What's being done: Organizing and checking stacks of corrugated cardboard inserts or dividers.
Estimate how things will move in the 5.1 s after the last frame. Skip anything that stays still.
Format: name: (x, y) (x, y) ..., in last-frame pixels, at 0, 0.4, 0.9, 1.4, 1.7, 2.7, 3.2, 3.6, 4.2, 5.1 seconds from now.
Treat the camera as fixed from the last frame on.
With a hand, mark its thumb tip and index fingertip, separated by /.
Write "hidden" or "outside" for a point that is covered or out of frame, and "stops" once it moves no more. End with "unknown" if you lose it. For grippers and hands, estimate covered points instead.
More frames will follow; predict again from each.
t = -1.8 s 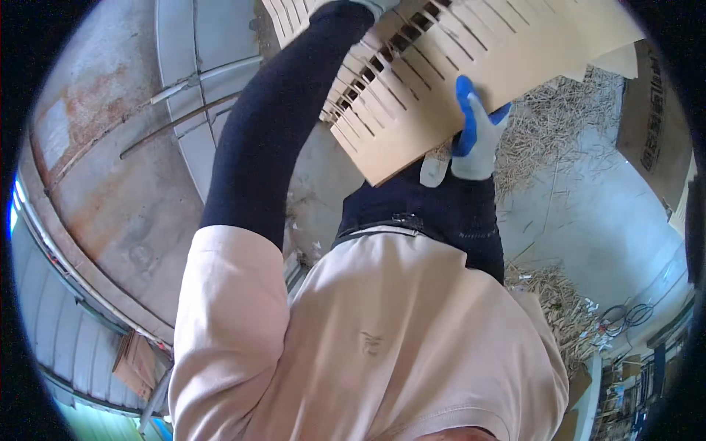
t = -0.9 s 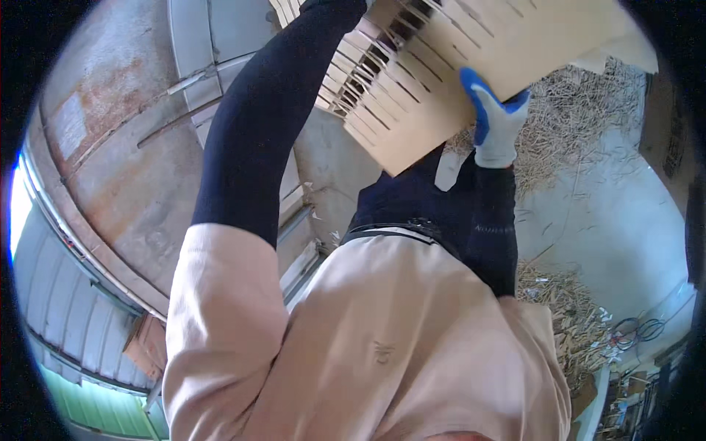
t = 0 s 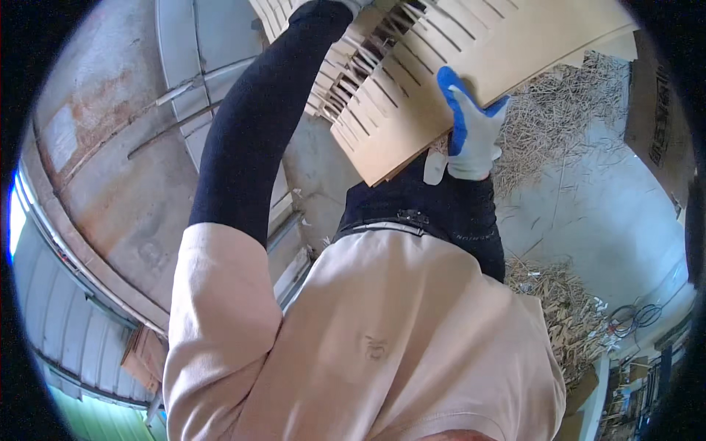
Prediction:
stack of slotted cardboard dividers: (469, 61) (476, 57) (555, 110) (567, 74) (596, 179) hidden hidden hidden hidden hidden
right hand: (449, 86)/(484, 70) (451, 92)/(479, 68) (543, 159)/(561, 133) (517, 155)/(545, 137) (571, 214)/(584, 203) unknown

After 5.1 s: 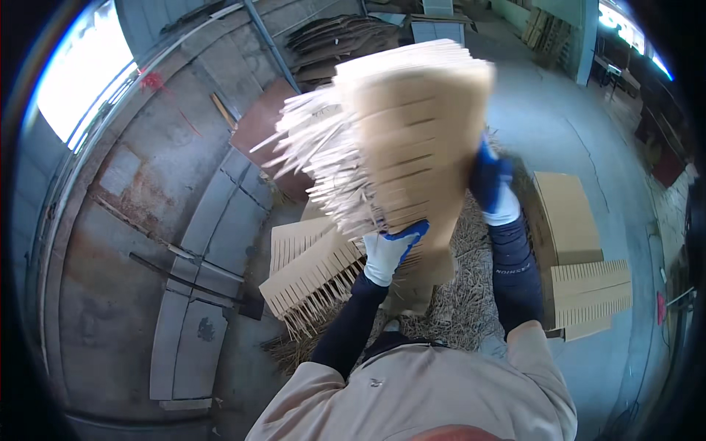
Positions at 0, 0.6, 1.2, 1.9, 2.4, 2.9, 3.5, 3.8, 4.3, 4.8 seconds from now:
stack of slotted cardboard dividers: (417, 165) (414, 176) (420, 203) (411, 203) (434, 159) (494, 212) (523, 370) (525, 356) (504, 385) (521, 403)
left hand: (417, 231)/(412, 214) (429, 226)/(417, 208) (426, 232)/(415, 217) (407, 221)/(397, 208) (421, 216)/(417, 202) (450, 277)/(456, 261) (460, 339)/(476, 299) (495, 410)/(519, 353) (522, 408)/(554, 375) (525, 400)/(560, 353)
right hand: (461, 166)/(470, 106) (455, 169)/(457, 125) (466, 216)/(454, 193) (475, 216)/(458, 199) (468, 171)/(472, 121) (479, 239)/(499, 199) (510, 387)/(554, 381) (498, 378)/(540, 386) (481, 386)/(522, 390) (505, 421)/(537, 408)

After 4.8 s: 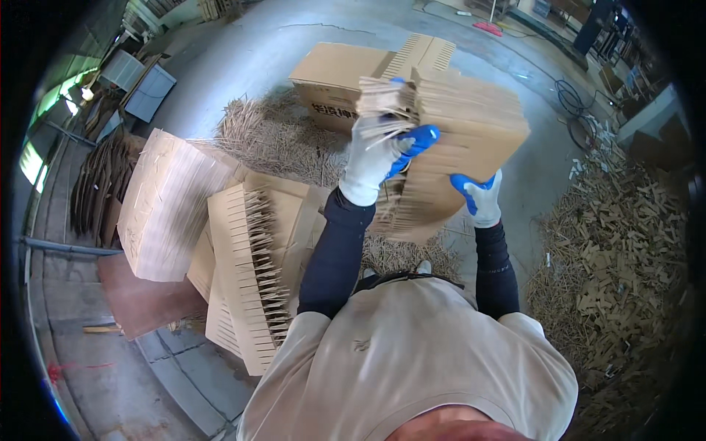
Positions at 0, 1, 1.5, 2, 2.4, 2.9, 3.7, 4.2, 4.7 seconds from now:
stack of slotted cardboard dividers: (447, 154) (415, 167) (434, 168) (435, 172) (458, 168) (475, 161) (442, 188) (465, 185) (466, 162)
left hand: (432, 142)/(401, 94) (349, 100)/(361, 113) (361, 104)/(370, 122) (336, 100)/(347, 112) (300, 107)/(317, 108) (402, 157)/(387, 129) (385, 153)/(386, 164) (354, 155)/(364, 150) (405, 176)/(396, 149)
right hand: (465, 180)/(472, 146) (430, 202)/(449, 170) (442, 207)/(466, 177) (440, 201)/(461, 175) (463, 202)/(476, 174) (487, 195)/(502, 164) (455, 218)/(469, 191) (474, 213)/(483, 187) (478, 198)/(491, 171)

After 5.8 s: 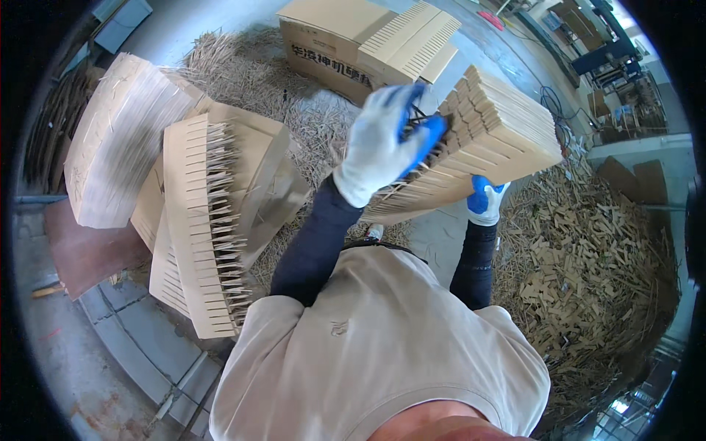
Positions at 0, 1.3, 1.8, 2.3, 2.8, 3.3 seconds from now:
stack of slotted cardboard dividers: (480, 143) (485, 138) (484, 150) (490, 152) stops
left hand: (421, 117)/(418, 90) (444, 148)/(436, 115) (354, 101)/(365, 95) (438, 133)/(441, 115) (442, 130)/(445, 117) (399, 134)/(391, 104)

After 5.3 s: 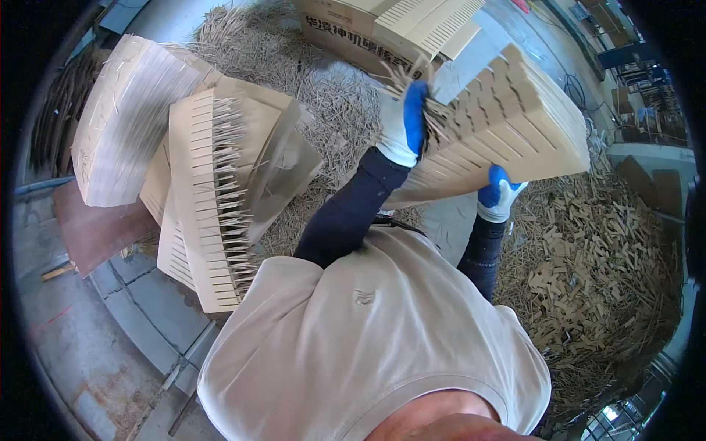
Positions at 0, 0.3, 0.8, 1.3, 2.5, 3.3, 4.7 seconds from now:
stack of slotted cardboard dividers: (496, 138) (498, 136) (499, 131) (501, 135) (526, 147) (489, 137) (502, 155)
left hand: (419, 90)/(429, 93) (379, 66)/(397, 67) (360, 75)/(391, 60) (437, 107)/(436, 104) (453, 174)/(453, 120) (425, 87)/(427, 99) (403, 103)/(401, 97)
right hand: (503, 179)/(522, 154) (504, 173)/(523, 153) (507, 166)/(521, 141) (510, 168)/(522, 142) (543, 178)/(561, 152) (507, 167)/(520, 142) (533, 169)/(545, 150)

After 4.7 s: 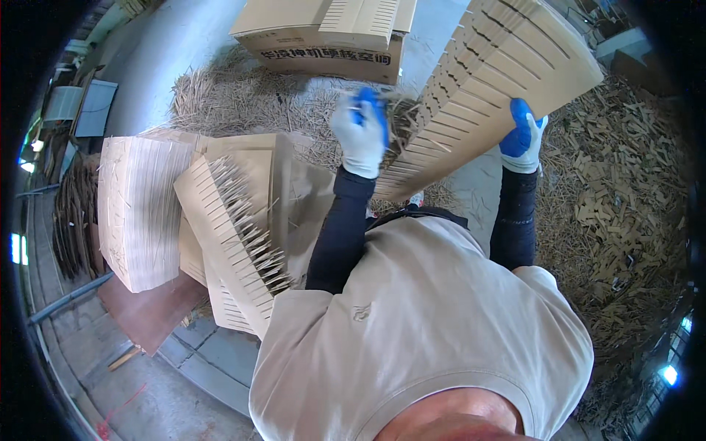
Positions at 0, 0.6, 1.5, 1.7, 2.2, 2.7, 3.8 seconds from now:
stack of slotted cardboard dividers: (485, 105) (497, 94) (430, 56) (431, 56) (471, 53) (466, 50) (458, 51)
left hand: (367, 99)/(363, 95) (436, 152)/(402, 76) (416, 85)/(400, 51) (422, 75)/(398, 38) (323, 50)/(335, 31) (406, 63)/(404, 73) (359, 54)/(362, 62)
right hand: (520, 105)/(526, 81) (539, 105)/(545, 73) (458, 95)/(459, 51) (449, 107)/(450, 65) (479, 99)/(478, 71) (478, 103)/(474, 80) (448, 110)/(465, 83)

